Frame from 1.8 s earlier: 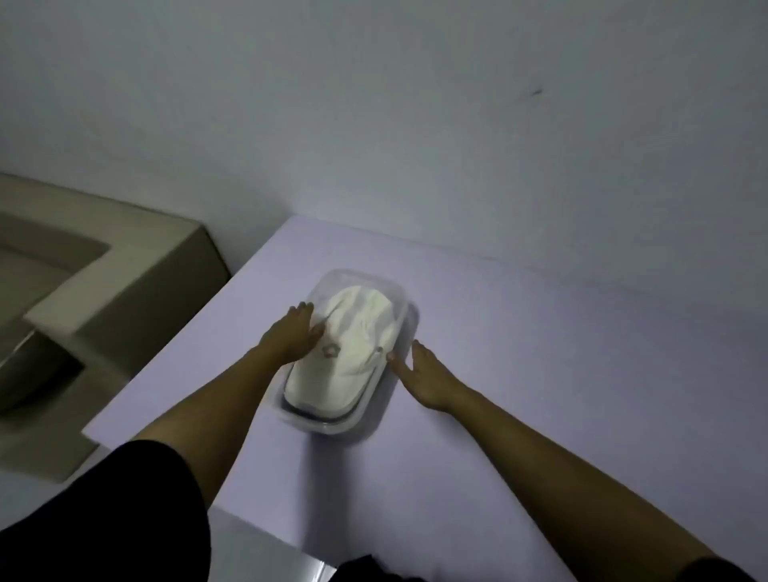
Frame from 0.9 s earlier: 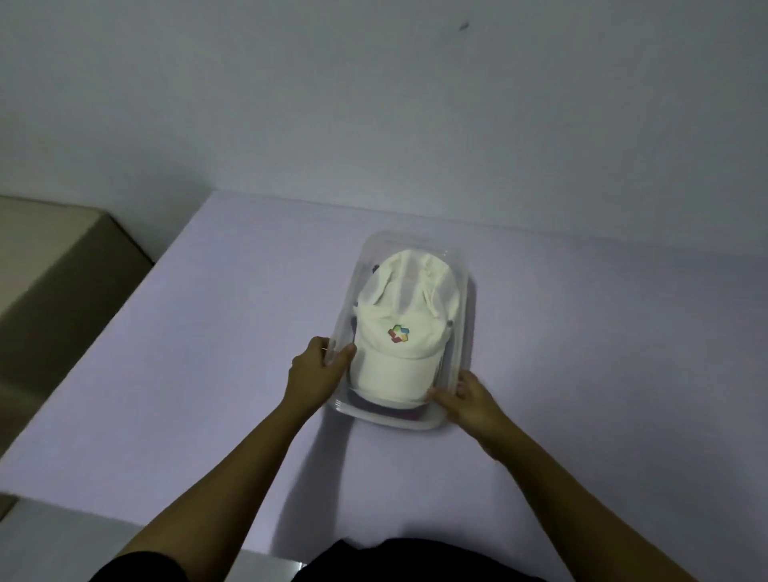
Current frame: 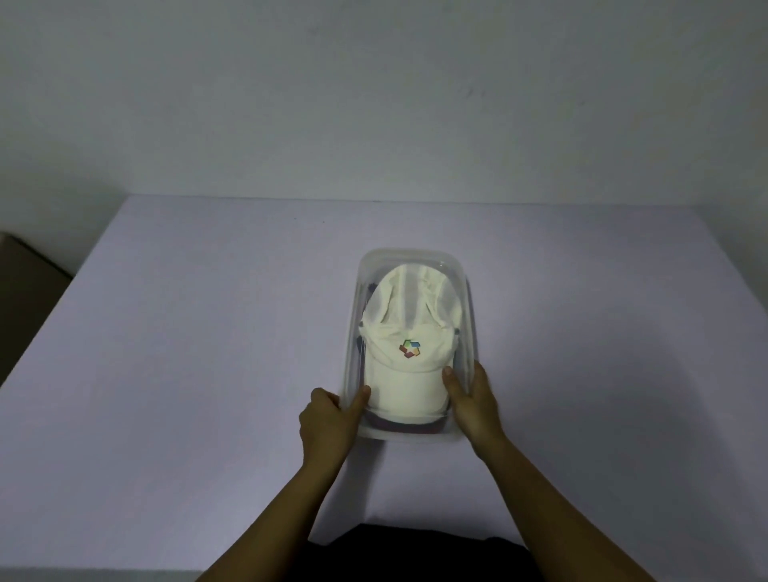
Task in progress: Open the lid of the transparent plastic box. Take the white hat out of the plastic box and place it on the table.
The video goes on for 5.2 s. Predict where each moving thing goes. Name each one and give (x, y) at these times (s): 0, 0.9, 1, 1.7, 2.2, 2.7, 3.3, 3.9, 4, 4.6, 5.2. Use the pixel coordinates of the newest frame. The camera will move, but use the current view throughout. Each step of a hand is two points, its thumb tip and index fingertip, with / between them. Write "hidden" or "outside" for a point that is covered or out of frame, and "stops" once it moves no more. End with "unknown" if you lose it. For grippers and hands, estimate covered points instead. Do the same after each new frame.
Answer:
transparent plastic lid: (410, 343) (408, 343) (408, 343) (300, 306) (290, 351) (296, 355) stops
white cap with colorful logo: (410, 340) (408, 339) (408, 339) (408, 339) (408, 339) (408, 339) (406, 336) (417, 315) (443, 288) (507, 295) (508, 255)
left hand: (364, 386)/(339, 405) (362, 383)/(340, 404) (364, 384)/(339, 402) (227, 353)/(219, 333) (237, 398)/(224, 376) (257, 385)/(235, 365) (356, 349)/(336, 331) (349, 349)/(336, 330) stops
right hand: (447, 366)/(464, 353) (445, 362)/(466, 354) (444, 364)/(465, 355) (452, 392)/(467, 359) (458, 403)/(468, 358) (433, 394)/(442, 340) (412, 429)/(393, 342) (461, 380)/(432, 329) (475, 353)/(461, 312) (543, 370)/(502, 324) (489, 312)/(467, 276)

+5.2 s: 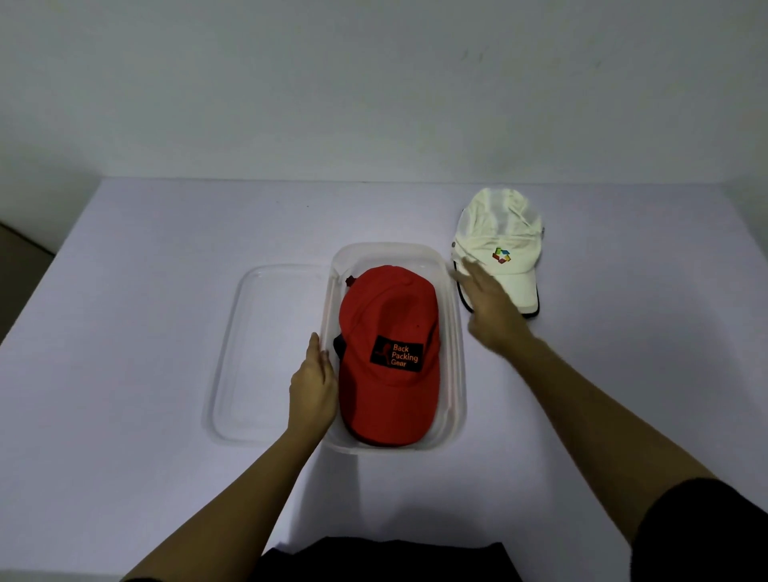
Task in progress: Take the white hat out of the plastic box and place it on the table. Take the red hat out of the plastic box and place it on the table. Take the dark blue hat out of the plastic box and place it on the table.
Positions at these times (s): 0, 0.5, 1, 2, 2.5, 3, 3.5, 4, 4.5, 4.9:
red cap with black patch: (390, 354) (389, 352) (392, 348) (460, 343) (624, 408) (637, 388) (646, 385) stops
dark blue cap with maroon brim: hidden hidden hidden (357, 350) (357, 350) (357, 350) (357, 350) (384, 355) (391, 348) (417, 301)
left hand: (322, 353)/(311, 332) (322, 352)/(311, 332) (322, 362)/(310, 334) (398, 300)/(429, 308) (627, 401)/(579, 372) (642, 393)/(598, 366) (544, 359)/(511, 328) (365, 363)/(352, 340) (367, 371)/(355, 348) (411, 332)/(378, 301)
right hand: (477, 312)/(455, 271) (406, 440)/(384, 341) (407, 443)/(385, 343) (455, 475)/(517, 354) (683, 419)/(682, 391) (689, 402)/(699, 380) (598, 367)/(610, 328) (404, 364)/(418, 323) (388, 347)/(420, 319) (457, 293)/(473, 268)

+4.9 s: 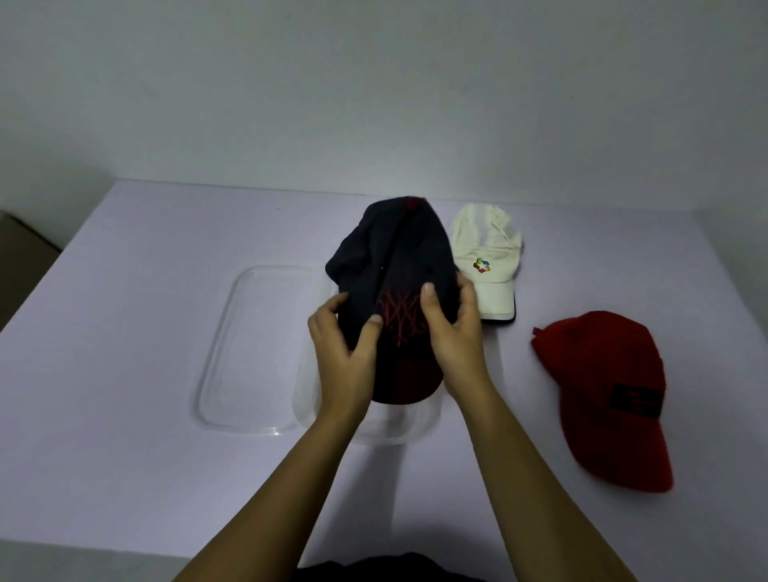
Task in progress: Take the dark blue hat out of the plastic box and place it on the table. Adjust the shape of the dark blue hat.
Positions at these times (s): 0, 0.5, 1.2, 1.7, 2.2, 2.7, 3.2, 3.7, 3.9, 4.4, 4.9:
dark blue cap with maroon brim: (400, 302) (493, 380) (482, 364) (484, 352) (496, 356) (508, 364) (514, 354) (511, 358) (514, 358) (511, 351) (507, 342)
left hand: (383, 318)/(357, 291) (495, 396)/(478, 376) (497, 419)/(513, 381) (515, 408)/(531, 375) (532, 418)/(547, 383) (528, 421)/(522, 370) (548, 440)/(538, 368) (550, 431)/(519, 369) (547, 437)/(515, 368) unknown
right hand: (427, 286)/(444, 266) (537, 404)/(551, 366) (559, 423)/(545, 370) (549, 436)/(551, 400) (572, 417)/(567, 382) (552, 444)/(578, 380) (568, 433)/(611, 372) (565, 438)/(601, 380) (576, 436)/(614, 380) unknown

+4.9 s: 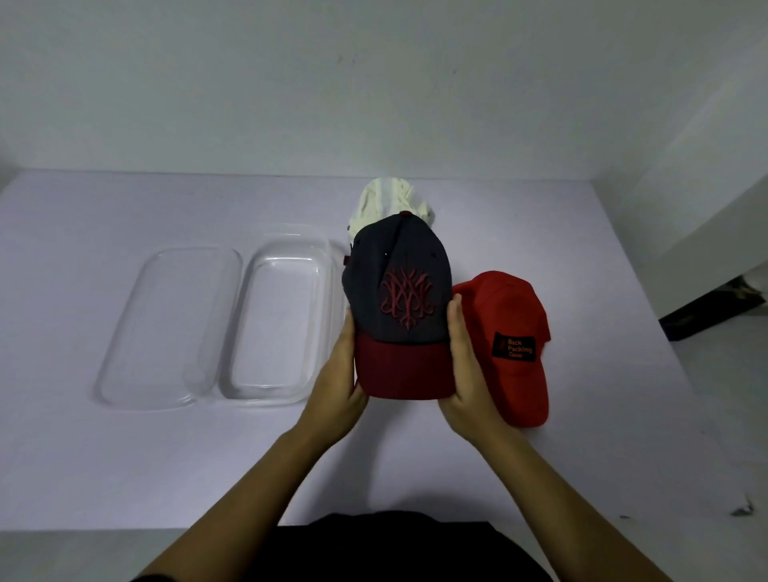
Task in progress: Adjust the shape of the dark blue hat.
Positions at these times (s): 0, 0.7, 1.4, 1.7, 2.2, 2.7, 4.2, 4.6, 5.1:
dark blue cap with maroon brim: (402, 304) (402, 301) (373, 311) (405, 318) (402, 357) (398, 359) (398, 358) (397, 358) (391, 348)
left hand: (383, 355)/(354, 295) (361, 346)/(336, 286) (341, 228)/(364, 241) (383, 233)/(404, 247) (386, 293)/(388, 306) (374, 306)/(376, 317) (352, 321)/(359, 321) (341, 321)/(345, 321) (349, 305)/(350, 317)
right hand: (418, 362)/(449, 300) (418, 353)/(440, 294) (446, 341)/(447, 280) (429, 283)/(411, 273) (420, 310)/(413, 310) (430, 317)/(426, 328) (449, 336)/(434, 328) (461, 319)/(447, 317) (436, 311)/(428, 314)

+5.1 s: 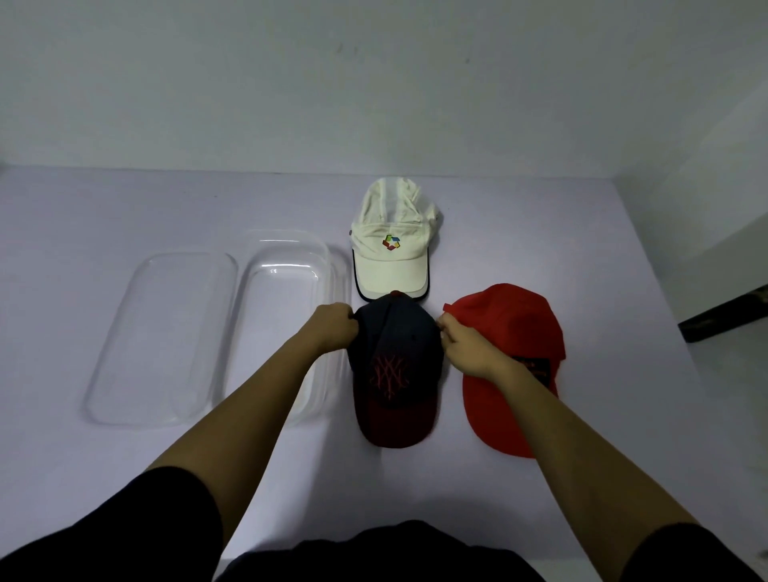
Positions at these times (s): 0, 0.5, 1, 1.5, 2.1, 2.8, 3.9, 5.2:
dark blue cap with maroon brim: (395, 370) (412, 335) (406, 316) (410, 299) (408, 318) (404, 323) (379, 344) (396, 369)
left hand: (349, 323)/(351, 336) (373, 281)/(395, 291) (349, 262)/(374, 270) (392, 305)/(386, 275) (360, 266)/(371, 265) (357, 241)/(354, 280) (396, 243)/(388, 258) (379, 327)/(359, 302)
right hand: (444, 331)/(435, 333) (461, 285)/(451, 285) (453, 288)/(425, 287) (451, 293)/(419, 294) (434, 323)/(431, 298) (424, 330)/(429, 295) (396, 353)/(403, 309) (408, 371)/(422, 362)

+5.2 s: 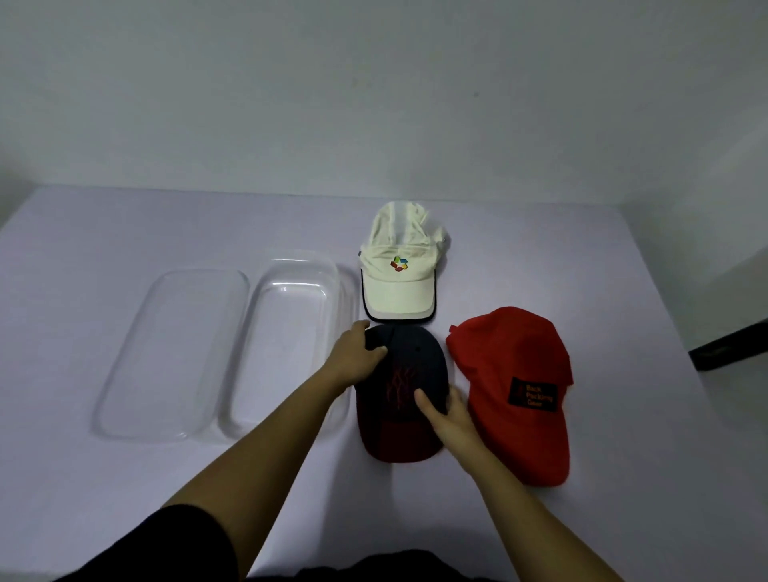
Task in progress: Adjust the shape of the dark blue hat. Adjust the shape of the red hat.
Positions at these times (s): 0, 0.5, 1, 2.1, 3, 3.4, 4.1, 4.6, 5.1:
red cap with black patch: (518, 388) (518, 388) (518, 388) (518, 388) (539, 369) (557, 350) (558, 319) (559, 322) (538, 372)
left hand: (385, 348)/(366, 321) (344, 322)/(354, 328) (359, 344)/(364, 348) (466, 390)/(470, 382) (514, 430)/(500, 380) (556, 416)/(507, 356) (563, 406)/(542, 348) (516, 398)/(498, 325) (527, 303)/(532, 301)
right hand: (413, 392)/(428, 383) (449, 333)/(446, 324) (434, 343)/(432, 347) (556, 394)/(548, 358) (567, 435)/(593, 389) (574, 423)/(614, 368) (567, 407)/(590, 365) (583, 399)/(622, 340) (575, 452)/(580, 404)

